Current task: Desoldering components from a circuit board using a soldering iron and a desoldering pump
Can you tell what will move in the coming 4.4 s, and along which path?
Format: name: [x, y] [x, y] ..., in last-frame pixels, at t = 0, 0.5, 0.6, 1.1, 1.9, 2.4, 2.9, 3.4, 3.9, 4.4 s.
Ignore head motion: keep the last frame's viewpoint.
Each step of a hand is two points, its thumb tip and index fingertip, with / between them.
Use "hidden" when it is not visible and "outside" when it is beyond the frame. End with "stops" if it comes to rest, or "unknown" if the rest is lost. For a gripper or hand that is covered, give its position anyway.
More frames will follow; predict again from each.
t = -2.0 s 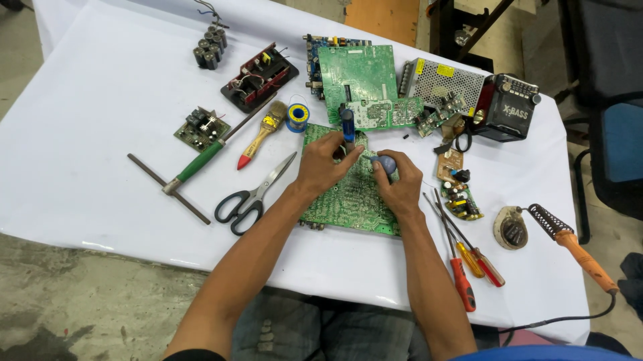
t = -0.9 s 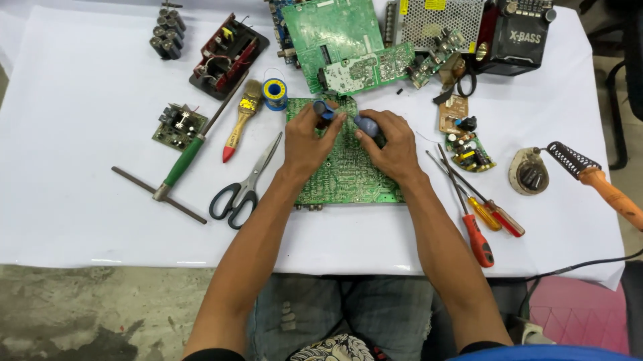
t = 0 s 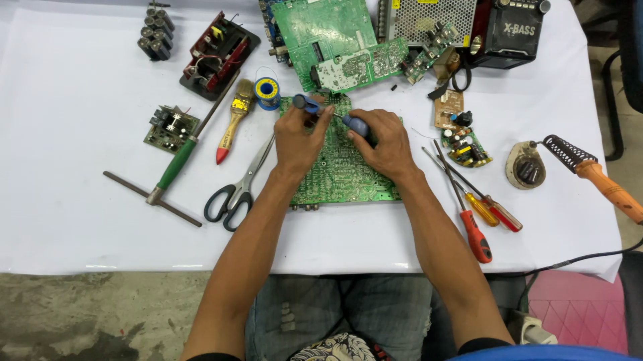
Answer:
blue desoldering pump: [309, 106] [311, 107] [308, 110] [307, 105] [301, 99] [301, 96] [300, 98] [304, 96] [313, 101] [314, 94]
gray-blue handled soldering iron: [356, 125] [356, 123] [357, 124] [359, 122] [363, 119] [361, 123] [362, 123] [373, 123] [373, 124] [379, 124]
right hand: [347, 133]/[349, 113] [348, 133]/[351, 112] [348, 132]/[352, 111] [349, 130]/[355, 111] [355, 124]/[359, 108] [355, 127]/[358, 112] [356, 125]/[359, 112] [365, 121]/[368, 114] [363, 124]/[365, 116] [370, 124]/[369, 120]

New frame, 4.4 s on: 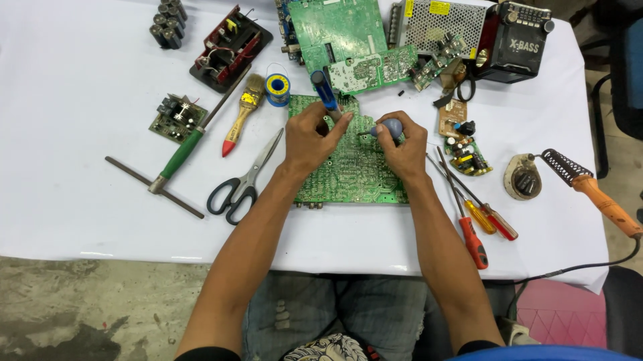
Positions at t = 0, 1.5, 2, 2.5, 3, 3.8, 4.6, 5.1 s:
blue desoldering pump: [327, 94] [338, 116] [337, 116] [333, 117] [333, 111] [323, 102] [332, 101] [330, 102]
gray-blue handled soldering iron: [387, 128] [411, 127] [411, 128] [403, 128] [405, 129] [399, 124] [385, 129] [382, 138]
left hand: [350, 115]/[340, 111] [361, 128]/[361, 120] [364, 136]/[365, 128] [360, 129]/[355, 124] [358, 126]/[351, 116] [349, 114]/[339, 109] [356, 123]/[342, 124] [352, 118]/[339, 120]
right hand: [378, 127]/[377, 123] [404, 118]/[405, 123] [403, 120]/[404, 124] [394, 121]/[393, 122] [397, 122]/[396, 122] [391, 120]/[392, 117] [378, 126]/[380, 119] [372, 134]/[371, 130]

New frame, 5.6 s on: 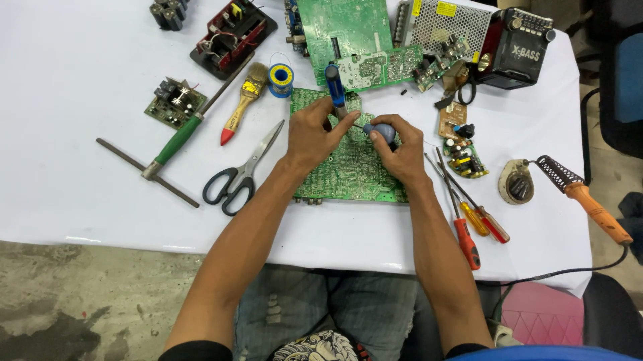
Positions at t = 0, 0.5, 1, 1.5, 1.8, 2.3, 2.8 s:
blue desoldering pump: [337, 90] [343, 97] [338, 97] [333, 95] [323, 79] [315, 80] [303, 103]
gray-blue handled soldering iron: [380, 131] [385, 124] [380, 131] [378, 135] [380, 136] [364, 131] [359, 137]
left hand: [355, 112]/[341, 115] [361, 118]/[346, 117] [359, 114]/[346, 112] [350, 109]/[341, 107] [346, 106]/[331, 105] [337, 100]/[328, 102] [333, 126]/[327, 123]
right hand: [371, 131]/[371, 123] [378, 121]/[379, 113] [368, 131]/[373, 121] [367, 134]/[369, 126] [371, 134]/[370, 128] [355, 133]/[357, 119] [349, 139]/[351, 129]

